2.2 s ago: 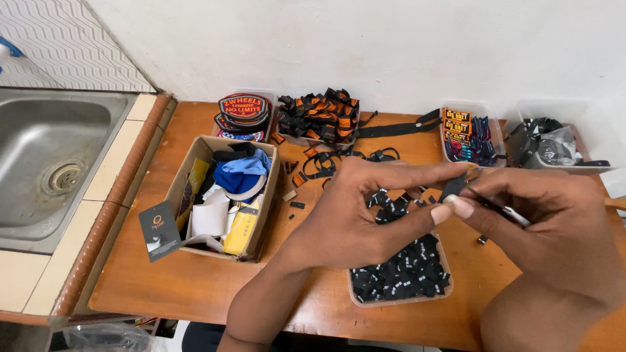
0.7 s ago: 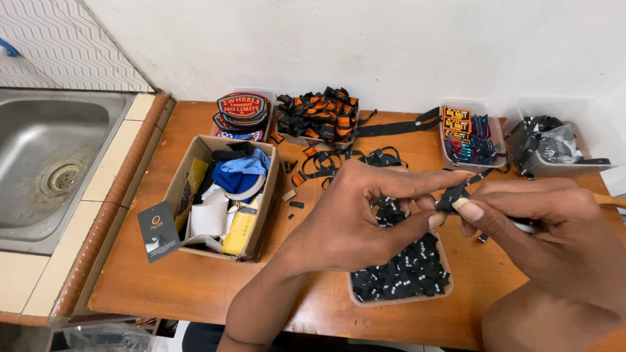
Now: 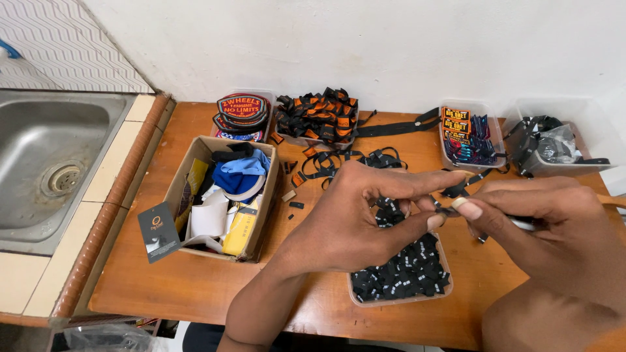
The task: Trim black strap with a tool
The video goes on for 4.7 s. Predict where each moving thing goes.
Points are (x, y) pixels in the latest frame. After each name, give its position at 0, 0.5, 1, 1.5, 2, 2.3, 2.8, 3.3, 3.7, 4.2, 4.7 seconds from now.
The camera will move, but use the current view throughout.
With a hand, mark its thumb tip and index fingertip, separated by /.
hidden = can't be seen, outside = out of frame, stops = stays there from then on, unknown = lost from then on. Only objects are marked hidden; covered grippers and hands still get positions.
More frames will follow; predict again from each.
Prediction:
metal thread snips: (509, 221) (506, 202) (491, 212) (499, 203) (516, 224) (512, 224) (513, 225) (533, 223) (502, 204) (494, 217) (519, 223)
black strap with white size marks: (450, 197) (454, 185) (445, 183) (444, 187) (449, 200) (450, 202) (450, 202) (453, 192) (455, 185) (447, 191) (449, 194)
left hand: (442, 214)/(464, 170) (439, 209)/(463, 169) (435, 197)/(455, 158) (435, 203)/(453, 159) (443, 214)/(466, 169) (441, 217)/(466, 172) (440, 219)/(467, 177) (443, 219)/(465, 172) (440, 207)/(466, 171) (436, 200)/(454, 166) (439, 206)/(457, 168)
right hand: (467, 205)/(481, 237) (467, 196)/(466, 193) (446, 206)/(445, 209) (483, 208)/(464, 190) (473, 210)/(470, 241) (469, 211)/(474, 240) (467, 212)/(478, 238) (503, 215)/(476, 211) (462, 192)/(466, 204) (457, 223)/(447, 213) (477, 206)/(471, 235)

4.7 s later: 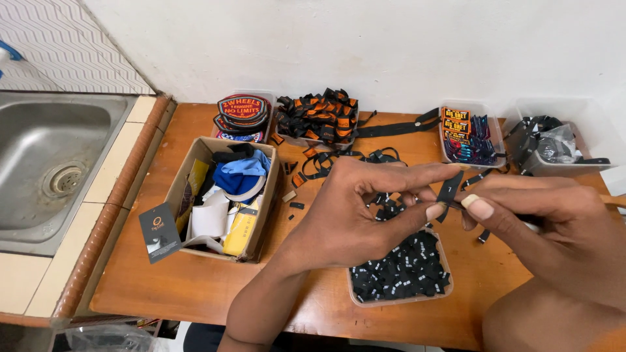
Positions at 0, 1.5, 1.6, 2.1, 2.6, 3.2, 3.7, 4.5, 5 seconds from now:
metal thread snips: (518, 222) (515, 203) (510, 203) (492, 219) (503, 221) (516, 224) (515, 224) (514, 221) (510, 205)
right hand: (477, 205)/(471, 234) (475, 205)/(477, 195) (466, 195)/(469, 201) (448, 217)/(451, 216) (497, 196)/(462, 188) (470, 205)/(479, 237) (469, 206)/(470, 233) (469, 210)/(463, 220) (463, 200)/(470, 206)

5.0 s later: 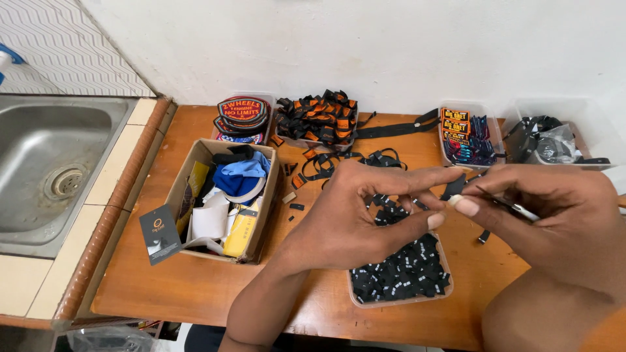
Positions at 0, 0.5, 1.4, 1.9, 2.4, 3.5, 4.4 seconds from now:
metal thread snips: (509, 205) (493, 215) (499, 211) (493, 220) (512, 216) (503, 224) (502, 225)
black strap with white size marks: (453, 188) (446, 191) (446, 187) (436, 189) (432, 198) (438, 218) (438, 220)
left hand: (440, 215)/(459, 169) (436, 207)/(457, 166) (428, 235)/(477, 155) (439, 213)/(461, 161) (438, 215)/(456, 160) (434, 236)/(474, 193) (435, 238)/(474, 195)
right hand: (462, 200)/(468, 206) (447, 215)/(457, 216) (451, 210)/(455, 216) (450, 224)/(450, 217) (488, 206)/(454, 195) (457, 221)/(478, 243) (454, 226)/(469, 242)

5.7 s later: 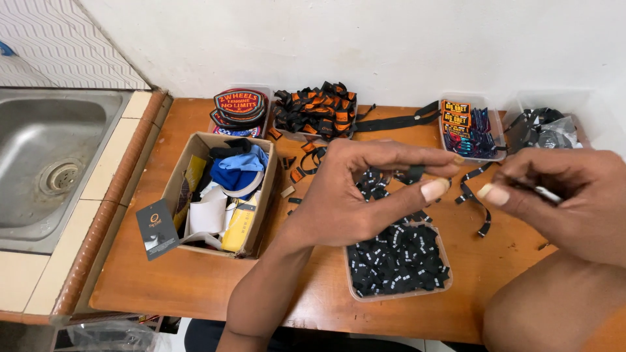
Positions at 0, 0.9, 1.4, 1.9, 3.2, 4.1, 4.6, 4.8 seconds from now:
metal thread snips: (534, 189) (530, 157) (530, 157) (536, 154) (519, 142) (501, 166) (495, 177) (494, 183)
black strap with white size marks: (415, 173) (458, 168) (457, 170) (461, 169) (442, 161) (433, 175) (425, 191) (429, 196)
left hand: (440, 187)/(455, 160) (383, 123)/(343, 179) (355, 145)/(401, 150) (316, 153)/(338, 159) (440, 201)/(429, 154) (418, 212)/(452, 192) (411, 232)/(440, 206) (410, 224)/(434, 205)
right hand: (486, 189)/(508, 204) (458, 159)/(464, 154) (460, 161)/(466, 156) (467, 159)/(473, 154) (453, 141)/(461, 151) (448, 174)/(455, 170) (440, 192)/(447, 192) (437, 200)/(438, 201)

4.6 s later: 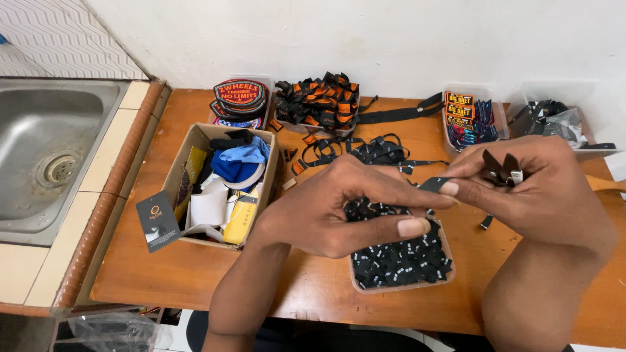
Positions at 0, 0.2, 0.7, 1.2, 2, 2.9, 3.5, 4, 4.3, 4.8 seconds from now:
metal thread snips: (504, 171) (504, 177) (500, 179) (509, 174) (504, 200) stops
black strap with white size marks: (432, 185) (436, 190) (440, 194) (421, 192) (428, 194) (430, 196) (430, 198) (429, 196) stops
left hand: (420, 227)/(449, 201) (418, 219)/(444, 200) (406, 222)/(446, 208) (422, 213)/(443, 167) (431, 215)/(452, 167) (432, 219)/(452, 170) (432, 219)/(451, 169) (427, 218)/(449, 169) stops
right hand: (446, 186)/(453, 186) (444, 195)/(445, 196) (451, 195)/(453, 197) (489, 187)/(461, 141) (451, 194)/(462, 214) (449, 195)/(458, 216) (449, 196)/(458, 217) (451, 193)/(453, 214) (448, 196)/(460, 214) (450, 191)/(457, 213)

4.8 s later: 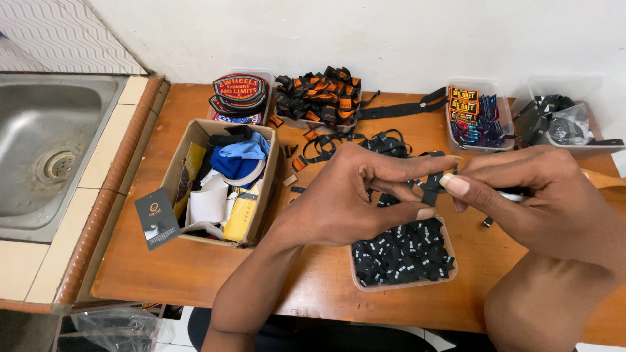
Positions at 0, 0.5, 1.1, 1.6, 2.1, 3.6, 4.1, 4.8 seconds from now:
metal thread snips: (506, 194) (508, 193) (506, 193) (516, 193) (508, 194) (502, 195) (500, 197) (521, 198)
black strap with white size marks: (430, 190) (431, 189) (431, 188) (430, 185) (431, 186) (430, 190) (428, 194) (424, 175)
left hand: (429, 213)/(454, 162) (430, 212)/(453, 163) (428, 210)/(455, 159) (430, 209)/(451, 154) (427, 210)/(453, 154) (427, 209)/(452, 154) (428, 211)/(454, 156) (431, 181)/(449, 160)
right hand: (454, 187)/(460, 210) (456, 186)/(471, 213) (452, 185)/(460, 209) (469, 182)/(479, 212) (454, 185)/(470, 210) (448, 186)/(468, 210) (447, 190)/(452, 208) (486, 185)/(467, 185)

